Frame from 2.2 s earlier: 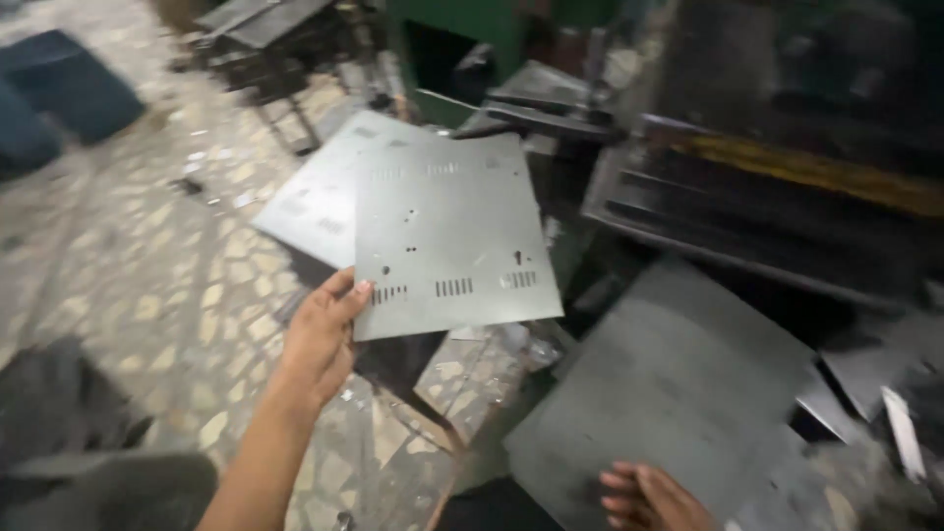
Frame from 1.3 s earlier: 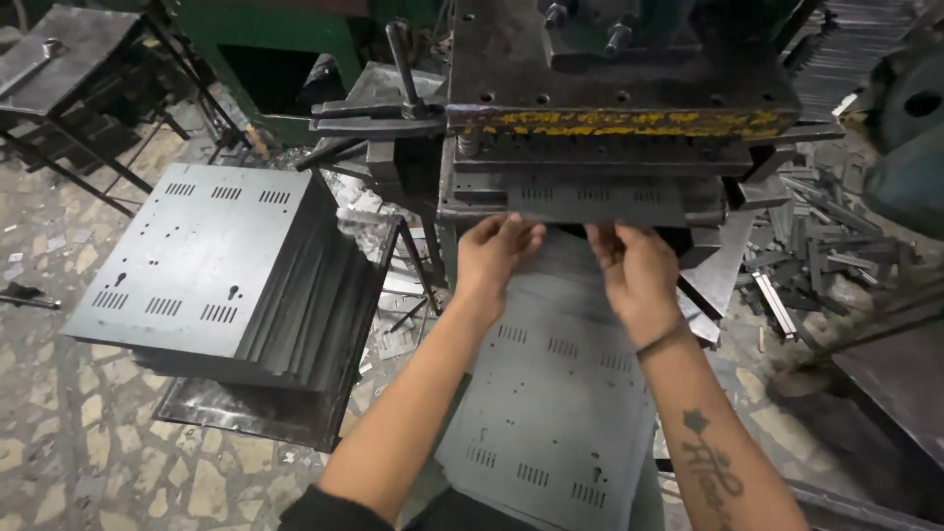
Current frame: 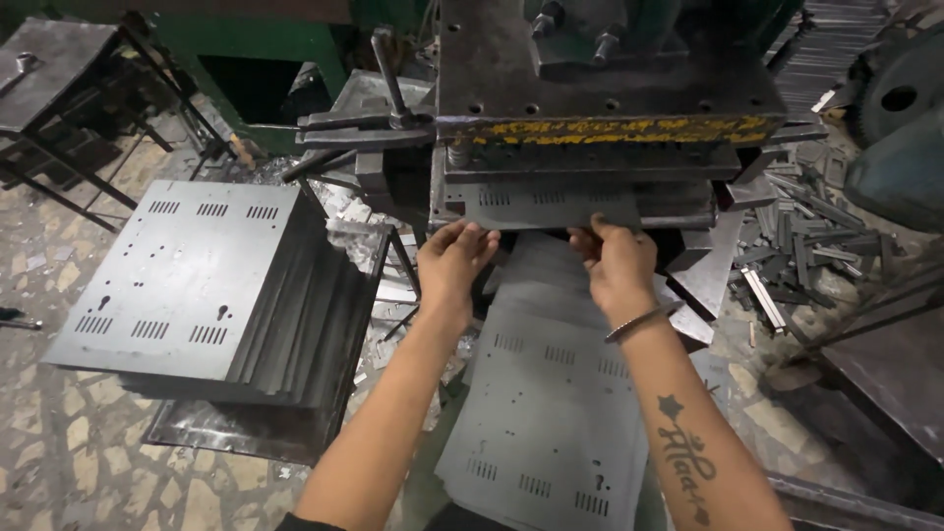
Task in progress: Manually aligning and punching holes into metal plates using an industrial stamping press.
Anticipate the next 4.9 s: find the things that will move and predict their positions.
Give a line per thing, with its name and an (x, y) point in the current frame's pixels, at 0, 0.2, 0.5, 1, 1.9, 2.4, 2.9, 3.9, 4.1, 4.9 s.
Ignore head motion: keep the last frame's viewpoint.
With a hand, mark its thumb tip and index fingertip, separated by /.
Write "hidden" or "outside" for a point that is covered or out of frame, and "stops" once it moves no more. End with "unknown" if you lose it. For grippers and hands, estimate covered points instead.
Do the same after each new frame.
slotted grey metal plate: (552, 199) (550, 198) (553, 203) (563, 213) (540, 420) stops
slotted grey metal plate: (183, 270) (183, 270) (183, 270) (183, 270) (183, 270) (164, 292) (196, 277) (593, 199) (589, 197) (552, 197)
left hand: (468, 225)/(468, 224) (468, 224)/(467, 223) (471, 224)/(470, 222) (479, 234)/(473, 224) (177, 210)/(170, 206) (73, 364)/(43, 409) (135, 433)/(126, 393) (510, 216)/(519, 222) (505, 215)/(508, 218) (466, 215)/(473, 218)
right hand: (598, 216)/(606, 220) (599, 216)/(609, 219) (601, 214)/(608, 220) (612, 235)/(607, 246) (628, 515)/(603, 517) (606, 493)/(585, 494) (564, 477)/(543, 486) (630, 207)/(630, 216) (626, 203)/(626, 212) (580, 202)/(586, 213)

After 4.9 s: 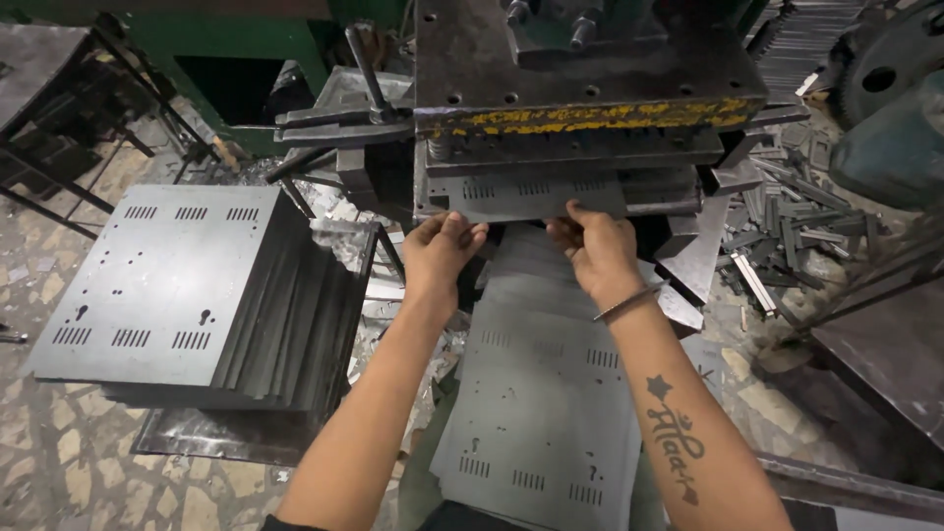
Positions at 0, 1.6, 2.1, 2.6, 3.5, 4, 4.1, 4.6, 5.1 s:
slotted grey metal plate: (537, 192) (537, 410) stops
slotted grey metal plate: (162, 274) (162, 274) (158, 292) (150, 325) (564, 193) (600, 185) (585, 185) (533, 192) (540, 197)
left hand: (451, 213)/(459, 216) (186, 216)/(209, 215) (103, 311)/(35, 323) (45, 427)/(55, 405) (483, 216)/(492, 219) (514, 210)/(521, 212) (503, 212)/(509, 214) (453, 213)/(454, 215) (458, 209)/(456, 212)
right hand: (565, 196)/(572, 207) (612, 504)/(588, 504) unknown

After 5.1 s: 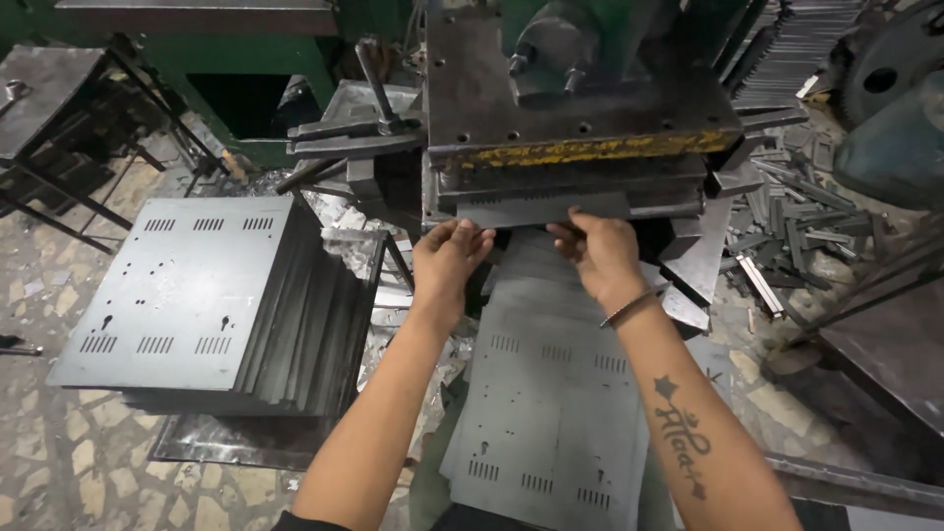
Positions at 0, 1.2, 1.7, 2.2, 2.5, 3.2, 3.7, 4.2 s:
slotted grey metal plate: (543, 207) (540, 427) stops
slotted grey metal plate: (183, 285) (183, 285) (186, 305) (198, 334) (429, 258) (583, 202) (550, 205) (533, 206)
left hand: (462, 220)/(461, 222) (288, 271)/(284, 275) (118, 326)/(63, 336) (102, 433)/(119, 410) (346, 315)/(343, 302) (506, 228)/(502, 233) (469, 229)/(472, 232) (442, 235)/(452, 241)

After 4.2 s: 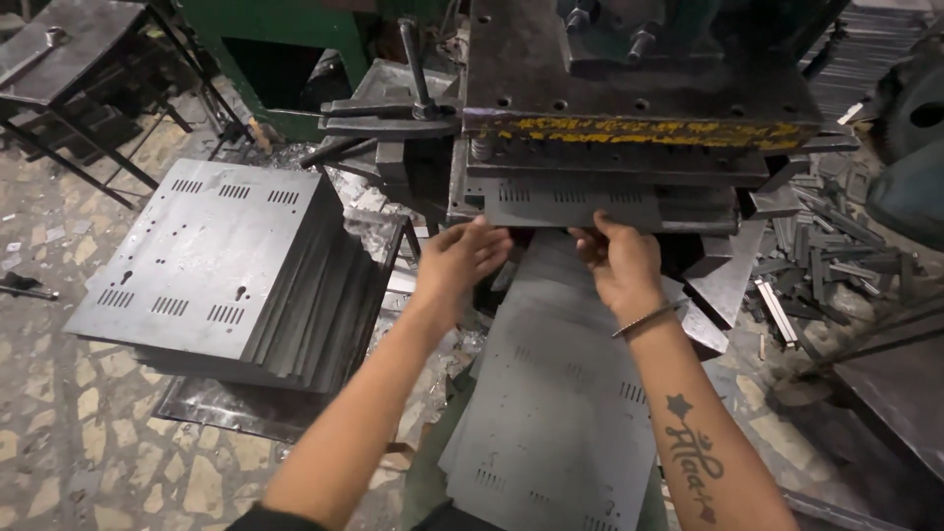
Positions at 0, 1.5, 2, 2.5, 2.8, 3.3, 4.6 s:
slotted grey metal plate: (569, 199) (559, 430) stops
slotted grey metal plate: (202, 249) (223, 250) (379, 249) (394, 259) (394, 261) (567, 257) (575, 195)
left hand: (476, 217)/(484, 225) (79, 395)/(111, 393) (302, 340)/(320, 347) (313, 363)/(337, 362) (308, 368)/(330, 366) (467, 312)/(483, 317) (490, 211)/(503, 219)

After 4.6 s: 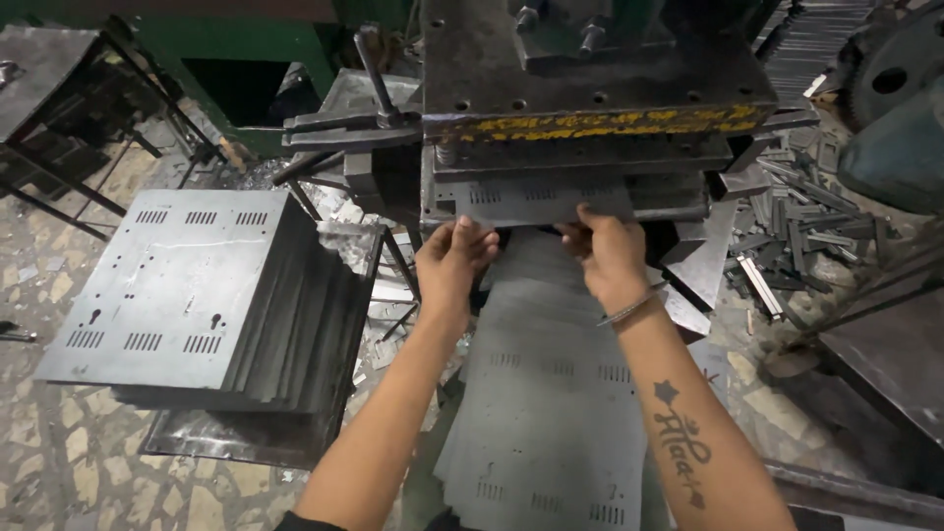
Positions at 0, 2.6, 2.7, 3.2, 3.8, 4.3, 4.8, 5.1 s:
slotted grey metal plate: (543, 196) (535, 431) stops
slotted grey metal plate: (173, 280) (115, 324) (163, 299) (421, 244) (516, 291) (574, 197) (608, 195) (550, 200)
left hand: (460, 219)/(475, 226) (63, 427)/(78, 405) (110, 401)/(122, 375) (406, 334)/(406, 309) (474, 364)/(464, 337) (501, 224)/(504, 229) (523, 218)/(527, 222) (466, 223)/(473, 225)
right hand: (581, 206)/(587, 208) (573, 495)/(566, 486) (572, 476)/(563, 489) (571, 336)/(547, 317) (590, 371)/(580, 366) (619, 217)/(618, 220) (642, 201)/(635, 208) (588, 212)/(589, 217)

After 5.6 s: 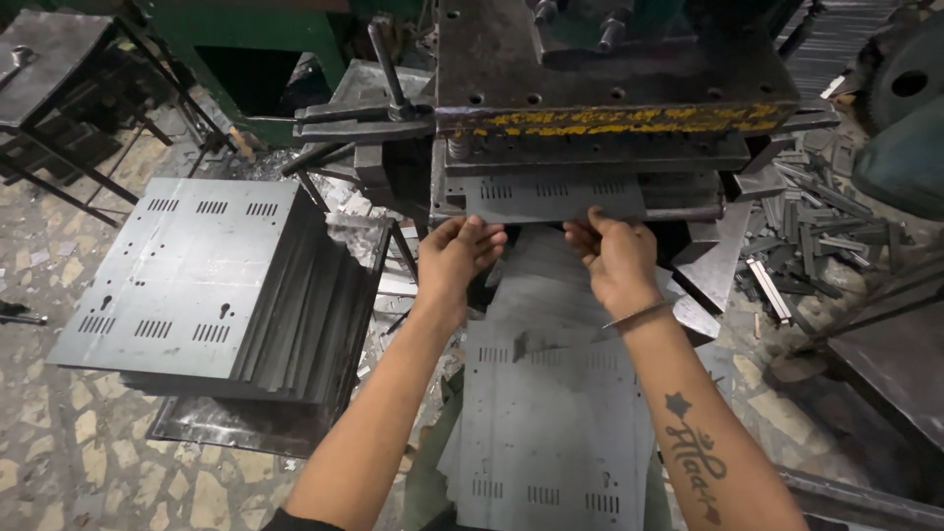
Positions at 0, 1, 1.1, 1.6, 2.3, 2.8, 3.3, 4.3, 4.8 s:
slotted grey metal plate: (555, 193) (572, 223) (573, 275) (550, 442) stops
slotted grey metal plate: (183, 267) (183, 267) (183, 267) (183, 267) (183, 267) (203, 282) (236, 289) (581, 220) (620, 198)
left hand: (471, 214)/(477, 217) (489, 270)/(492, 264) (493, 369)/(498, 351) (455, 359)/(452, 349) (300, 239)/(289, 228) (127, 324)/(60, 339) (163, 403)/(180, 382) (505, 256)/(493, 264) (541, 217)/(541, 221)
right hand: (594, 206)/(601, 213) (616, 274)/(609, 286) (621, 383)/(604, 389) (688, 483)/(670, 483) (707, 380)/(712, 363) (712, 327)/(697, 321) (604, 392)/(600, 364) (635, 259)/(622, 268) (663, 209)/(659, 211)

